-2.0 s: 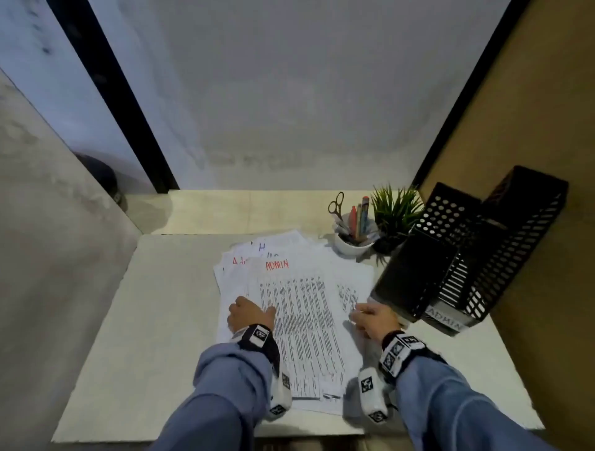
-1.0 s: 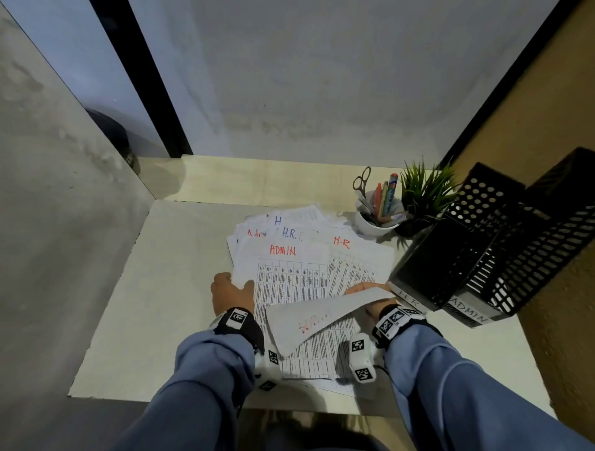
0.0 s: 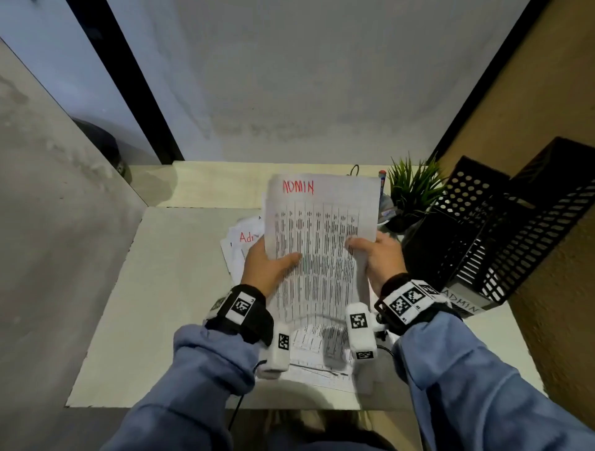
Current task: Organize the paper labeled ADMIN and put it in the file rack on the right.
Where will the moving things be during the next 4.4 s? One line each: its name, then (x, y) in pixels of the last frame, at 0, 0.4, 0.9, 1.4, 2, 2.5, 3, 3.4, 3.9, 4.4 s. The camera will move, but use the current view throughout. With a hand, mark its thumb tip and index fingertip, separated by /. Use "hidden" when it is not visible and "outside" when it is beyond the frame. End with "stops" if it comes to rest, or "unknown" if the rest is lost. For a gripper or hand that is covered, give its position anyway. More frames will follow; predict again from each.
ADMIN-labeled paper sheets: (319, 260) (316, 255) (470, 207) (589, 215) (513, 234) (518, 248) stops
HR-labeled paper sheets: (323, 254) (323, 254) (323, 254) (323, 254) (323, 254) (361, 303) (332, 301) (316, 298) (308, 293) (307, 311)
left hand: (300, 252)/(291, 235) (292, 267)/(288, 264) (427, 213)/(424, 234) (524, 249)/(527, 229) (527, 269)/(490, 251) (310, 297)/(287, 284) (295, 304)/(278, 292) (286, 310)/(284, 302) (259, 279)/(263, 288) (265, 298)/(276, 290)
right hand: (349, 243)/(349, 230) (343, 271)/(343, 261) (535, 249)/(568, 228) (521, 276)/(520, 273) (531, 274)/(535, 254) (456, 318)/(453, 346) (363, 300)/(373, 299) (357, 293)/(375, 283) (370, 288)/(362, 281) (360, 286)/(360, 279)

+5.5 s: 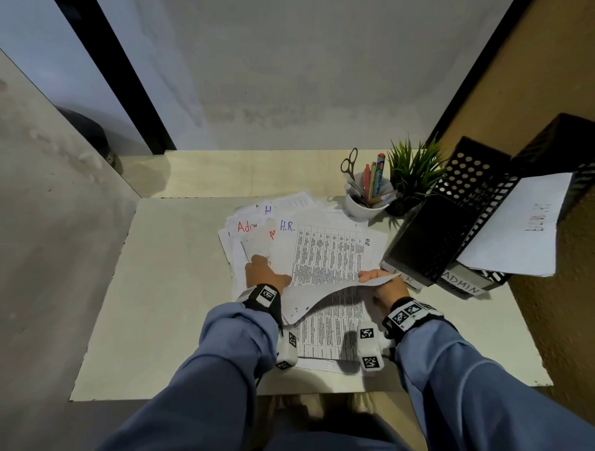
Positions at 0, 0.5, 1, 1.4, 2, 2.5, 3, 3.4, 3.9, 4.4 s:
HR-labeled paper sheets: (333, 305) (333, 301) (323, 270) (326, 247) (439, 181) (460, 182) (438, 218) stops
ADMIN-labeled paper sheets: (260, 242) (260, 242) (260, 242) (260, 242) (260, 242) (260, 242) (260, 242) (315, 285) (309, 294) (312, 297)
left hand: (289, 278)/(266, 264) (276, 291)/(288, 288) (302, 236)/(291, 230) (293, 261)/(293, 253) (406, 175)/(410, 180) (444, 202)/(435, 191) (445, 202)/(428, 191) (296, 256)/(271, 260) (273, 276)/(264, 280) (255, 290)/(270, 285)
right hand: (367, 292)/(361, 283) (373, 278)/(369, 271) (357, 244)/(356, 235) (352, 259)/(351, 251) (423, 293)/(418, 287) (435, 280)/(425, 277) (439, 278)/(427, 270) (374, 279)/(374, 266) (352, 291)/(349, 284) (346, 276)/(341, 267)

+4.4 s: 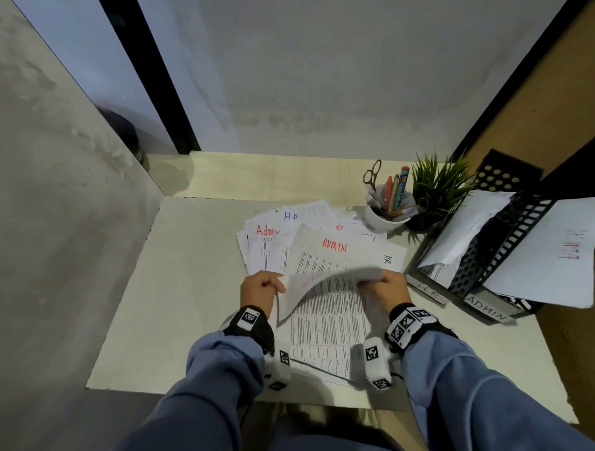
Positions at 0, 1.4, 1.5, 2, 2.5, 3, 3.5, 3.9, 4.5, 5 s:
ADMIN-labeled paper sheets: (325, 307) (332, 317) (334, 317) (338, 308) (336, 320) (335, 319) (336, 311) (333, 264) (323, 245) (398, 213)
left hand: (269, 294)/(284, 291) (280, 277)/(285, 269) (288, 274)/(282, 269) (280, 291)/(293, 287) (280, 272)/(268, 270) (278, 276)/(280, 277) (278, 286)/(288, 288) (303, 246)/(300, 239) (295, 242)/(291, 236) (367, 211)/(358, 233)
right hand: (362, 289)/(357, 280) (369, 305)/(370, 292) (370, 305)/(371, 292) (377, 297)/(381, 278) (374, 304)/(373, 293) (371, 303)/(374, 290) (374, 306)/(374, 294) (367, 252)/(370, 242) (359, 255)/(357, 254) (471, 240)/(479, 227)

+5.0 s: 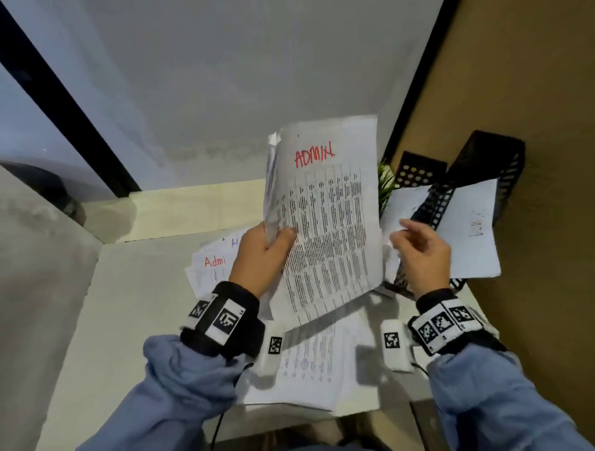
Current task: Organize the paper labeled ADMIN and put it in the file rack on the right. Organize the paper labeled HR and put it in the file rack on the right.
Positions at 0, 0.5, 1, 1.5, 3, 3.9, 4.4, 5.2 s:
ADMIN-labeled paper sheets: (468, 231) (482, 234) (516, 235) hidden hidden hidden hidden hidden
ADMIN-labeled paper sheets: (325, 223) (467, 191) (503, 201) (470, 215) (471, 233) stops
HR-labeled paper sheets: (307, 358) (307, 358) (307, 358) (307, 358) (292, 326) (285, 306) (288, 314) (294, 274)
left hand: (292, 227)/(290, 249) (442, 225)/(449, 205) (467, 245)/(480, 212) (462, 267)/(455, 243) (240, 319)/(251, 308) (236, 298)/(240, 291) (228, 276)/(226, 293) (260, 264)/(259, 256)
right hand: (393, 236)/(398, 223) (488, 260)/(494, 266) (528, 230)/(528, 226) (505, 228)/(512, 236) (340, 307)/(332, 301) (322, 304)/(327, 294) (331, 298)/(325, 289) (329, 260)/(329, 251)

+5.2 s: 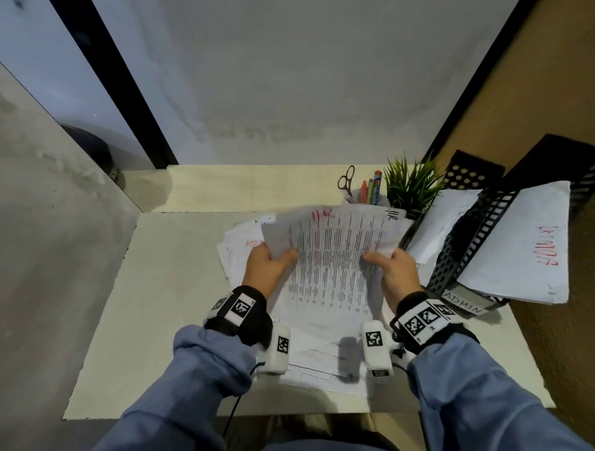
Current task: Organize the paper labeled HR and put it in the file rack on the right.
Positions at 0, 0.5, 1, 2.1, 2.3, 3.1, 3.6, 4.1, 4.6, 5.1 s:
HR-labeled paper sheets: (330, 265) (359, 246) (443, 185) (444, 216) (436, 226) stops
ADMIN-labeled paper sheets: (307, 339) (307, 339) (307, 339) (307, 339) (307, 339) (301, 295) (320, 319) (309, 307) (311, 297) (320, 260)
left hand: (296, 251)/(295, 243) (306, 250)/(307, 259) (390, 175)/(389, 180) (432, 209)/(421, 199) (339, 235)/(335, 230) (272, 299)/(242, 294) (263, 300)/(276, 294) (244, 284)/(240, 284) (240, 293)/(253, 285) (292, 259)/(288, 255)
right hand: (365, 256)/(366, 246) (366, 270)/(370, 261) (428, 253)/(429, 252) (442, 238)/(445, 225) (422, 230)/(421, 225) (344, 323)/(337, 314) (350, 302)/(351, 302) (343, 314)/(341, 305) (339, 310)/(343, 300) (350, 274)/(350, 262)

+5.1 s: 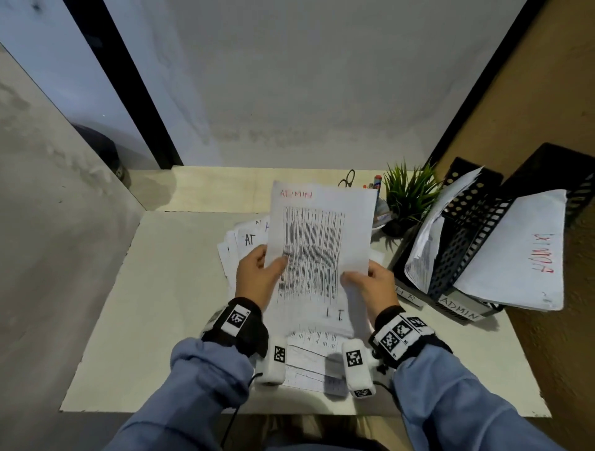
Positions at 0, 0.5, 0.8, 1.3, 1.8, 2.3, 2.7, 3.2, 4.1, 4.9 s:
ADMIN-labeled paper sheets: (518, 252) (518, 252) (518, 252) (517, 279) (578, 271) hidden hidden hidden hidden hidden
ADMIN-labeled paper sheets: (316, 259) (331, 256) (424, 184) outside (572, 224) (522, 237) (521, 249) stops
HR-labeled paper sheets: (316, 342) (316, 342) (316, 342) (316, 342) (316, 342) (316, 342) (329, 294) (318, 297) (304, 318) (312, 310)
left hand: (290, 259)/(286, 254) (299, 269)/(300, 279) (372, 221)/(356, 244) (510, 249)/(539, 204) (505, 272)/(521, 235) (494, 290)/(489, 262) (305, 290)/(286, 282) (282, 309)/(271, 296) (262, 287)/(245, 283) (255, 302)/(269, 301)
right hand: (346, 275)/(347, 264) (361, 287)/(359, 290) (504, 247)/(509, 232) (533, 277)/(534, 275) outside (579, 256)/outside (430, 262)/(423, 250) (348, 307)/(362, 292) (351, 315)/(343, 304) (347, 308)/(347, 299)

